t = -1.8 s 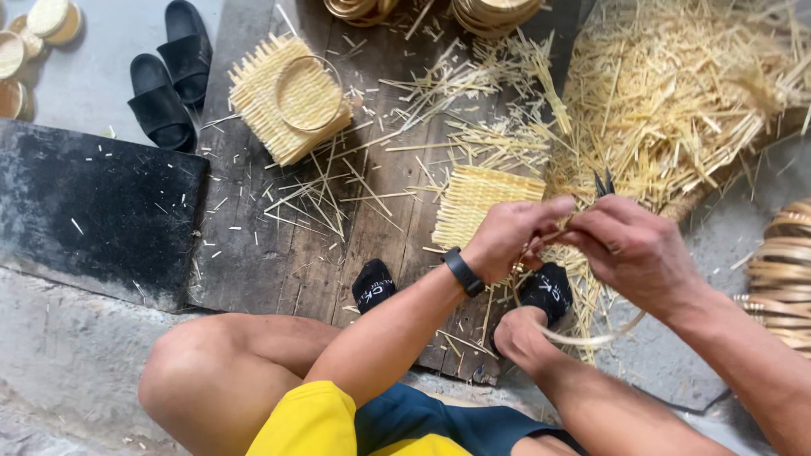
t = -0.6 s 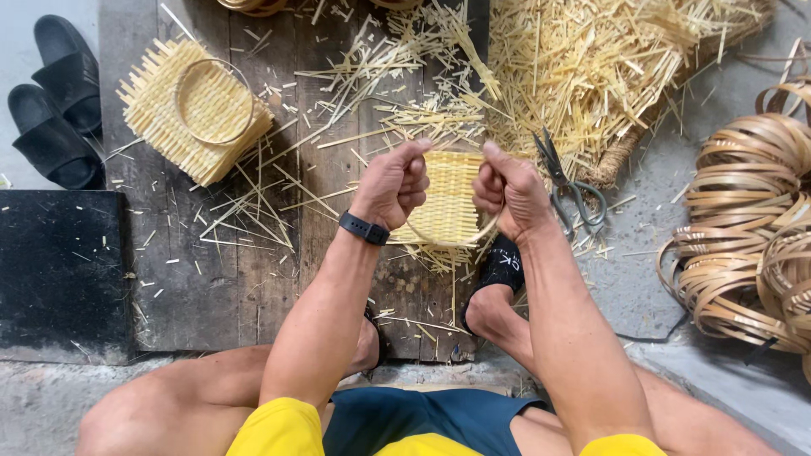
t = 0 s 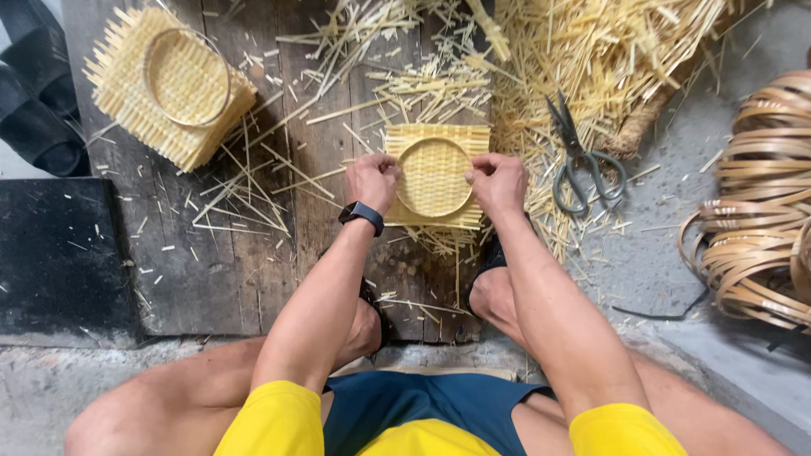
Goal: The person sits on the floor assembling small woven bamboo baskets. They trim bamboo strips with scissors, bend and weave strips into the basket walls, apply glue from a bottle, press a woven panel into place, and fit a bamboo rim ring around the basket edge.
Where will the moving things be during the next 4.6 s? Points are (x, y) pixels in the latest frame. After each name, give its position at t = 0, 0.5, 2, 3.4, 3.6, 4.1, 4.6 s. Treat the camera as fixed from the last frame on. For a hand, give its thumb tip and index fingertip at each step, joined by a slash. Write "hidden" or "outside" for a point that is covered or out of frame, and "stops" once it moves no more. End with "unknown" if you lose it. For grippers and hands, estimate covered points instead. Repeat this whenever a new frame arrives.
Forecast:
woven bamboo panel: (436, 176) (436, 176) (441, 166) (450, 170) (428, 182) (462, 148) (460, 163)
large metal scissors: (579, 158) (579, 158) (579, 158) (579, 158) (583, 168) (578, 187) (516, 184)
round wooden mold with block handle: hidden hidden hidden (428, 147) (415, 179) (440, 172) (444, 179)
left hand: (391, 169)/(392, 162) (391, 166)/(388, 159) (446, 141)/(448, 138) (432, 176)/(432, 162) (412, 224)/(419, 214) (460, 199)/(461, 169) (464, 202)/(435, 163)
right hand: (470, 172)/(475, 160) (466, 169)/(469, 163) (431, 217)/(430, 233) (645, 163)/(652, 164) (563, 195)/(580, 178) (547, 234)/(566, 223) (508, 211)/(538, 206)

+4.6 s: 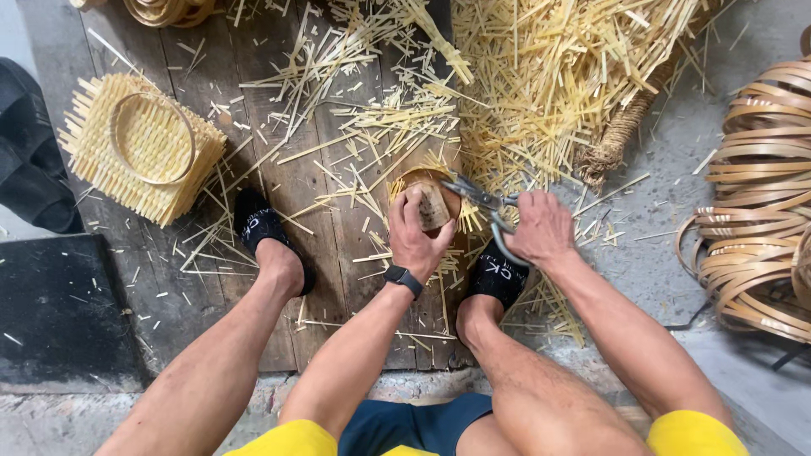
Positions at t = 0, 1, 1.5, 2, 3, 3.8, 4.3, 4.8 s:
large metal scissors: (492, 209) (501, 193) (503, 192) (503, 192) (485, 188) (495, 187) (510, 186) (513, 179)
left hand: (449, 223)/(415, 188) (425, 226)/(431, 181) (430, 228)/(437, 189) (439, 224)/(417, 177) (427, 224)/(430, 175) (445, 223)/(455, 193) (426, 229)/(448, 217) (432, 236)/(452, 217)
right hand: (499, 224)/(529, 216) (521, 193)/(533, 196) (525, 194)/(534, 194) (524, 203)/(535, 192) (499, 207)/(522, 189) (502, 206)/(527, 186) (532, 197)/(543, 203) (518, 199)/(542, 200)

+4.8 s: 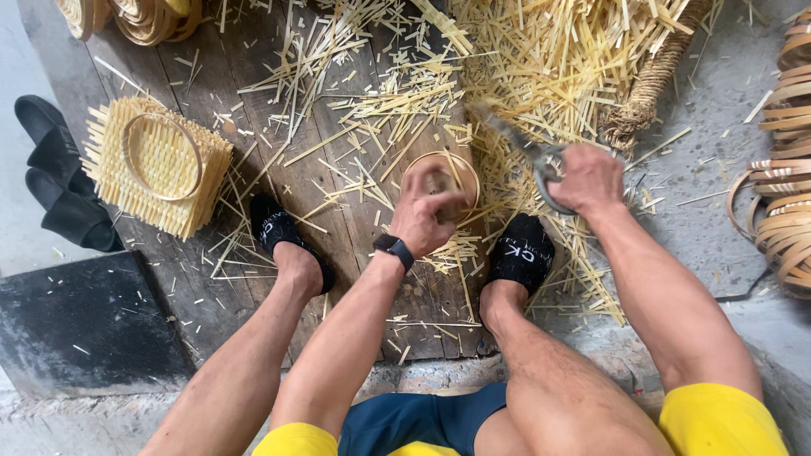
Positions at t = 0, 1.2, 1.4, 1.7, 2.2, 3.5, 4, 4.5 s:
woven bamboo panel: (441, 185) (448, 205) (444, 201) (445, 198) (456, 191) outside hidden hidden
large metal scissors: (532, 152) (566, 144) stops
round wooden mold with block handle: (441, 185) (449, 193) (445, 197) (444, 198) (472, 205) (504, 215) (440, 193) (411, 185)
left hand: (450, 221)/(468, 200) (422, 164)/(423, 167) (412, 201)/(423, 209) (414, 201)/(428, 207) (444, 217)/(438, 195) (257, 18)/(274, 22) (431, 174)/(422, 163) (188, 164)/(160, 170)
right hand: (542, 172)/(568, 170) (482, 194)/(478, 198) (477, 201)/(478, 206) (477, 198)/(480, 203) (459, 214)/(484, 187) (536, 203)/(519, 191) (482, 177)/(475, 167) (508, 190)/(505, 190)

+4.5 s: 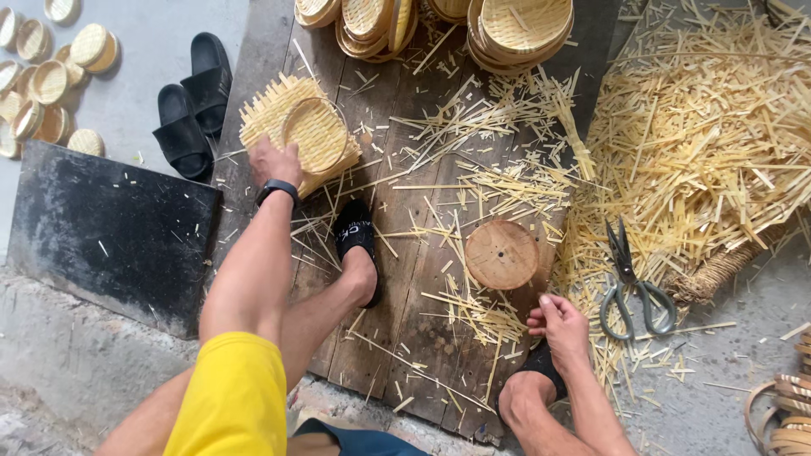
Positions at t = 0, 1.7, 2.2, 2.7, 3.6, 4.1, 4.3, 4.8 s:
thin bamboo rim ring: (314, 134) (654, 337) (639, 322) (643, 326) (654, 363) (681, 290) (726, 293) (726, 293)
white glue bottle with red tip: hidden outside (665, 392) (658, 392) outside (598, 438) (605, 425) (659, 447)
left hand: (295, 142)/(270, 134) (593, 317)/(608, 301) (597, 310)/(604, 295) (600, 326)/(608, 313) (619, 351)/(624, 338) (657, 298)/(639, 282) (584, 304)/(581, 283) (433, 202)/(435, 185)
right hand: (543, 298)/(538, 297) outside (653, 396)/(679, 374) (643, 393)/(674, 374) outside (583, 432)/(603, 435) (589, 416)/(609, 421) (658, 423)/(676, 449)

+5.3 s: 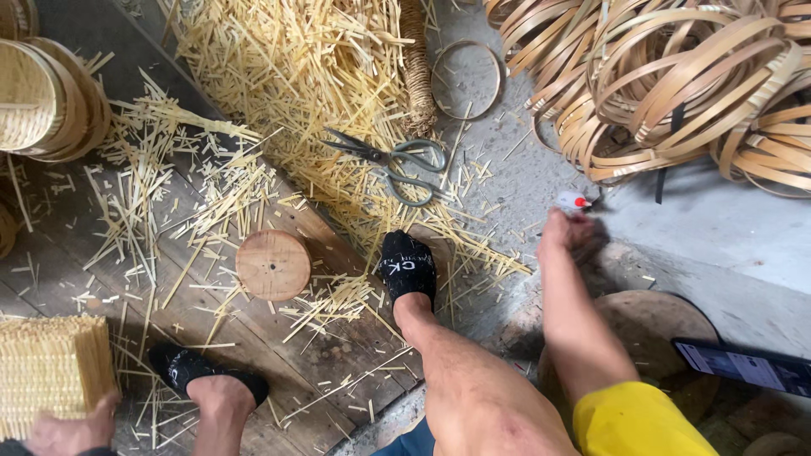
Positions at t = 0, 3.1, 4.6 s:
left hand: (107, 401)/(47, 418) (231, 359)/(227, 358) (299, 269)/(290, 270)

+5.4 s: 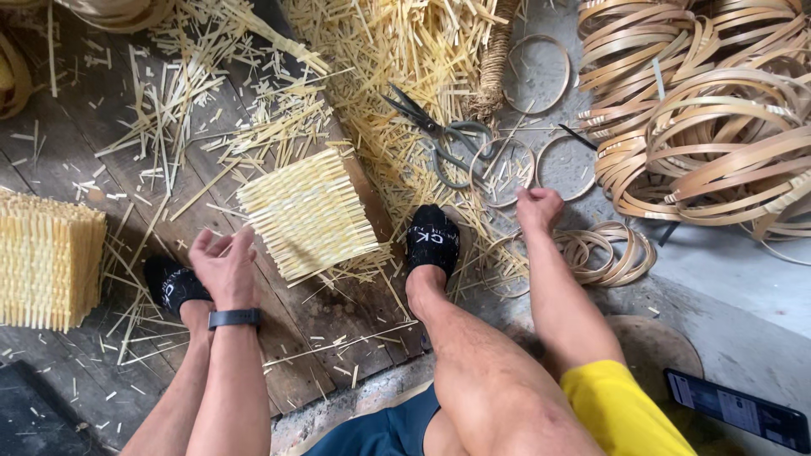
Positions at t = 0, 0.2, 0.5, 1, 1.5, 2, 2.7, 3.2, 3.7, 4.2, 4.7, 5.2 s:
woven bamboo panel: (308, 214) (308, 214) (308, 214) (308, 214) (308, 214) (308, 214) (308, 214) (308, 214) (308, 214) (308, 214) (308, 214) (322, 198)
thin bamboo rim ring: (503, 172) (498, 179) (466, 182) (411, 345) (357, 370) (262, 295) (309, 230) (328, 213) (325, 213) (329, 212) (324, 216) (331, 212)
left hand: (248, 231)/(211, 230) (231, 228)/(186, 221) (409, 223)/(399, 191) (372, 214)/(389, 224) (279, 174)/(336, 230) (234, 182)/(257, 201) (286, 190)/(286, 191) (309, 207)/(303, 201) (305, 204)/(297, 201) (312, 200)/(304, 197) (312, 199)/(305, 197) (332, 165)/(334, 163)
right hand: (517, 184)/(527, 188) (521, 175)/(526, 179) (463, 187)/(465, 171) (405, 232)/(403, 216) (341, 227)/(349, 222) (366, 139)/(355, 173) (371, 176)/(373, 169) (377, 180)/(380, 171) (373, 170)/(374, 165) (380, 169)/(382, 161) (372, 180)/(379, 179) (359, 239)/(369, 253)

